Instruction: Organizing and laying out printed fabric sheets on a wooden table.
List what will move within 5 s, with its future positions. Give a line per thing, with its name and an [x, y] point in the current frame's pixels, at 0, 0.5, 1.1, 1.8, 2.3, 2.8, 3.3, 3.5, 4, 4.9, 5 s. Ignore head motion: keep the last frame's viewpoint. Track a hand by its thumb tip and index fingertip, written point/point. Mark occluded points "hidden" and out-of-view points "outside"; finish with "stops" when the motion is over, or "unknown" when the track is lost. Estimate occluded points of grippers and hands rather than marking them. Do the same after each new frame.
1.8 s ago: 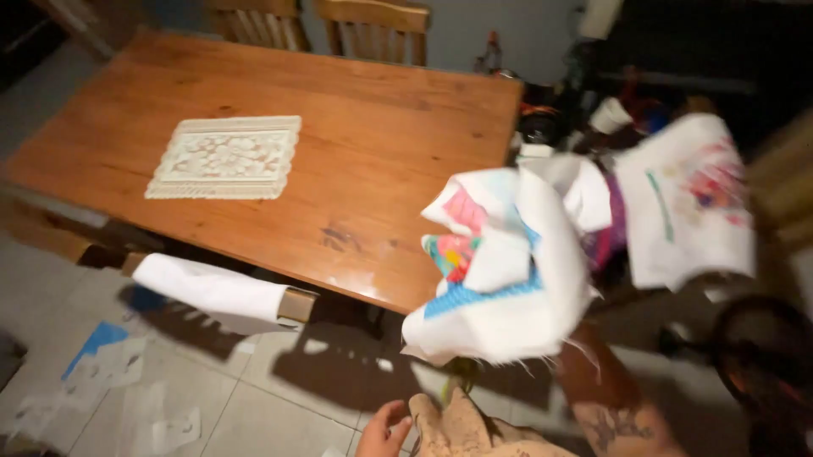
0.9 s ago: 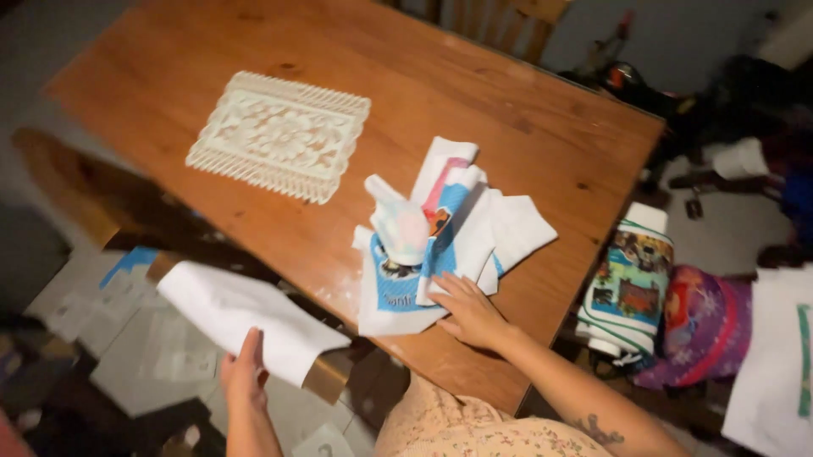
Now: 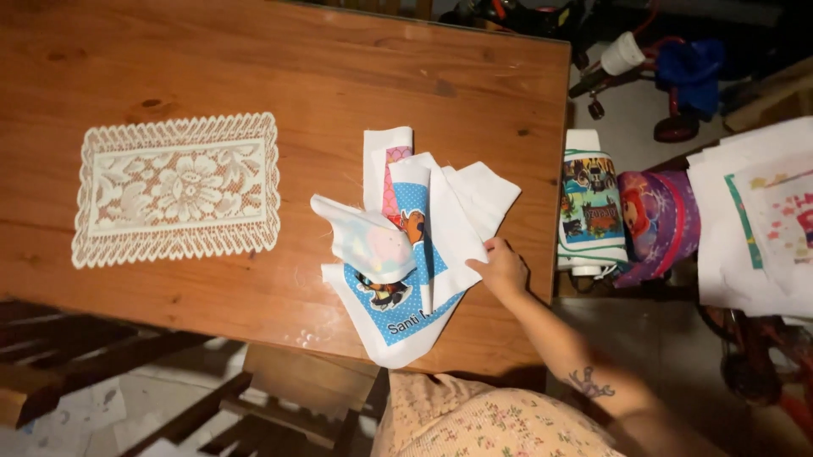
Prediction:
blue fabric sheet with scooter capybara: [434, 222] [521, 206] [528, 357] [492, 335] [451, 311] [335, 363] [248, 238] [242, 209] [234, 214] stops
blue fabric sheet with two capybaras: [396, 302] [396, 302] [396, 302] [396, 302] [396, 302] [396, 302] [396, 302] [396, 302] [396, 302] [418, 271] [421, 269]
small Peppa Pig fabric square: [368, 241] [368, 241] [368, 241] [368, 241] [368, 241] [368, 241] [368, 241] [368, 241] [390, 204] [490, 164] [490, 164]
right hand: [467, 263]/[484, 250] [511, 229]/[509, 228] [540, 370]/[529, 379] [479, 354]/[476, 343] [451, 349]/[444, 321] [445, 305]/[437, 304] [311, 171]/[313, 163] [311, 176]/[319, 156] [433, 175]/[426, 176] [390, 341]/[385, 292] [402, 323]/[394, 287]

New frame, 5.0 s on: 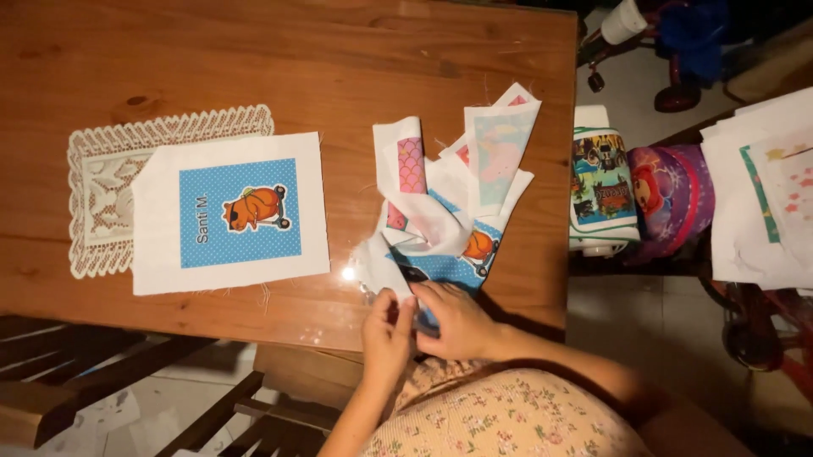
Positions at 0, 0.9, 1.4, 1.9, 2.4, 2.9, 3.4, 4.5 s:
blue fabric sheet with two capybaras: [438, 267] [297, 203] [173, 154] [238, 214] stops
small Moana fabric square: hidden [410, 308] [410, 308] [410, 308] [410, 308] [410, 308] [423, 297] hidden
large Peppa Pig fabric sheet: [409, 184] [409, 184] [409, 184] [409, 184] [409, 184] [409, 184] [415, 149] [427, 164]
left hand: [410, 300]/[404, 317] [111, 119]/[117, 110] [64, 159]/[64, 148] [150, 223]/[137, 218] [166, 175]/[138, 183] [176, 174]/[142, 152] [369, 286]/[359, 264] [382, 269]/[370, 264]
right hand: [421, 322]/[410, 285] [425, 203]/[413, 184] [286, 182]/[299, 146] [309, 226]/[327, 201] [319, 239]/[328, 213] [367, 275]/[358, 258] [469, 162]/[468, 143] [516, 302]/[512, 310]

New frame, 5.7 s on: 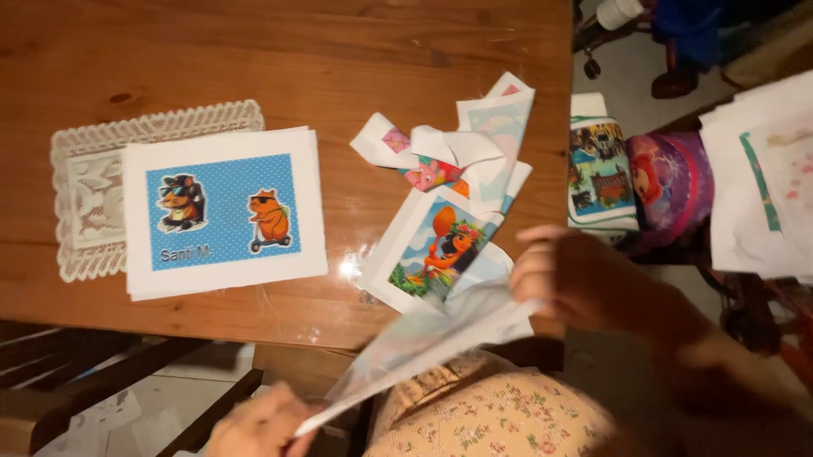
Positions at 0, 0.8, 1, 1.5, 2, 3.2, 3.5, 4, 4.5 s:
large landscape Moana fabric sheet: [426, 340] [224, 268] [236, 226] [228, 209] [220, 205] stops
large portrait Moana fabric sheet: hidden hidden hidden hidden hidden [530, 215] [471, 372] [327, 348] [208, 274]
left hand: [308, 415]/[316, 413] [82, 232]/[73, 233] [128, 186]/[124, 184] [146, 170]/[109, 152] [387, 269]/[380, 236] [513, 317]/[503, 241] [451, 372]/[435, 363] [281, 384]/[279, 374] [82, 247]/[76, 259]
right hand: [533, 313]/[524, 304] [295, 180]/[300, 160] [292, 151]/[297, 132] [297, 148]/[308, 124] [522, 183]/[543, 170] [498, 315]/[489, 294] [521, 369]/[529, 335] [403, 328]/[404, 309] [318, 212]/[320, 203]

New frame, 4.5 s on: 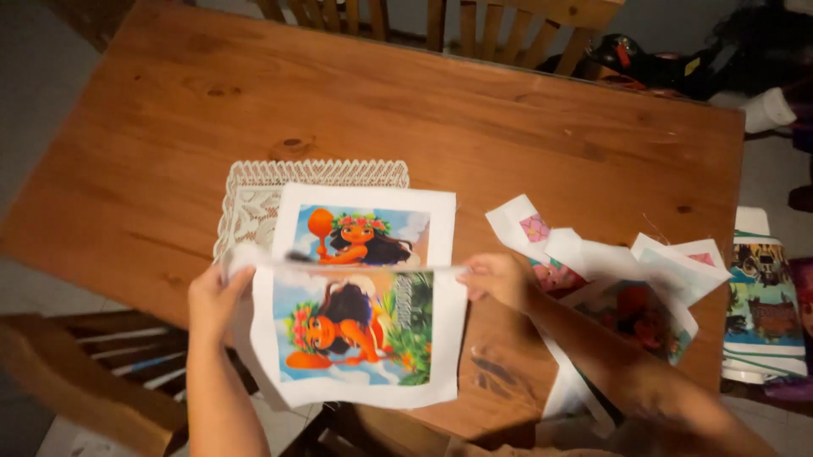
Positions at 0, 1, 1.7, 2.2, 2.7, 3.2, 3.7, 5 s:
large portrait Moana fabric sheet: [356, 328] [356, 257] stops
small Moana fabric square: [622, 324] [622, 324] [619, 341] [532, 331] [509, 352] [566, 365] [566, 365] hidden
small blue Santi M. fabric square: hidden hidden [606, 427] [623, 416] [717, 398] [666, 373] [529, 394] [499, 359]
left hand: [248, 274]/[239, 282] [406, 284]/[394, 249] [545, 320]/[528, 292] [444, 335]/[436, 329] [426, 380]/[420, 387] [494, 388]/[490, 375] [489, 386]/[480, 361] [434, 327]/[429, 332]
right hand: [461, 283]/[461, 273] [548, 272]/[552, 266] [662, 328]/[687, 323] [651, 381]/[672, 365] [772, 401]/[776, 400] [609, 403]/[607, 385] [577, 396]/[577, 379] [554, 326]/[557, 307]

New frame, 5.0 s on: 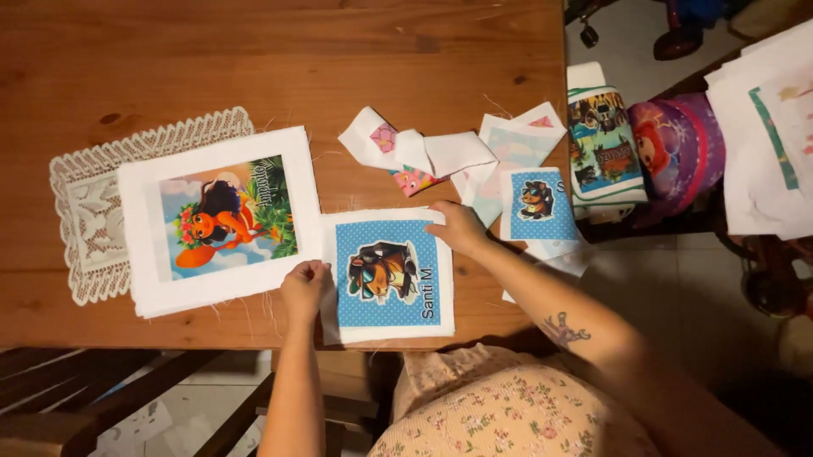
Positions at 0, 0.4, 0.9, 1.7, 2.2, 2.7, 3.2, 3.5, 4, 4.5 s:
small blue Santi M. fabric square: [387, 273] [384, 276] [391, 273] [242, 217] [233, 224] [230, 219] [230, 228] stops
small Peppa Pig fabric square: [511, 155] [511, 155] [511, 155] [511, 155] [511, 155] [511, 155] [493, 167] [518, 112] [434, 260] [439, 270]
left hand: [325, 265]/[323, 270] [323, 280]/[307, 277] [353, 269]/[339, 249] [177, 229]/[172, 200] [185, 263]/[154, 249] [240, 242]/[206, 232] [433, 293]/[429, 272] [417, 287]/[416, 272] [386, 279]/[386, 272] [381, 280]/[359, 263]
right hand: [428, 227]/[429, 209] [420, 223]/[427, 200] [447, 251]/[453, 233] [447, 247]/[448, 235] [441, 247]/[444, 235] [512, 232]/[512, 223] [517, 143]/[525, 128] [521, 119]/[528, 113] [429, 322]/[415, 313] [418, 171]/[422, 165]

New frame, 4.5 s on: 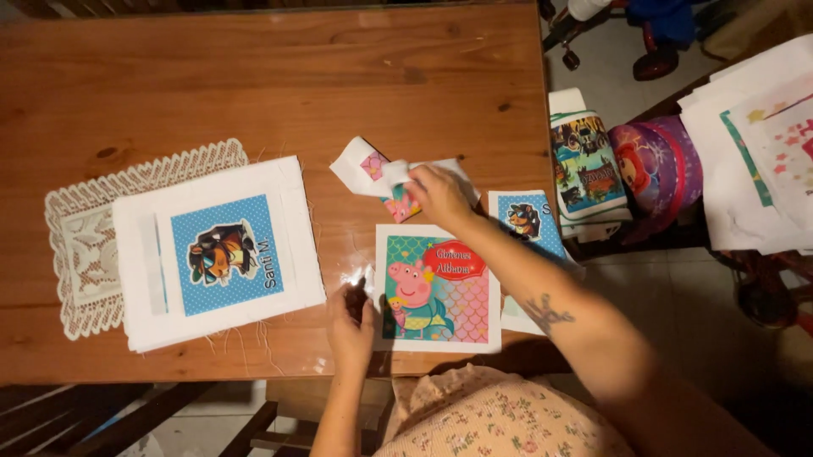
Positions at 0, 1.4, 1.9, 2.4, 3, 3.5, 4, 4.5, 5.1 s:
small blue Santi M. fabric square: [229, 254] [229, 254] [229, 254] hidden hidden hidden hidden [258, 250] [354, 161]
large Peppa Pig fabric sheet: [396, 180] [346, 310] [259, 374] [225, 267] [226, 246] [225, 246] [199, 244] [195, 251] [183, 260]
right hand: [405, 193]/[409, 187] [422, 270]/[406, 257] [405, 282]/[375, 287] [284, 194]/[296, 189] [281, 191]/[303, 181] [295, 237]/[307, 227] [267, 246]/[259, 238] [224, 234]/[261, 232] [362, 143]/[375, 118]

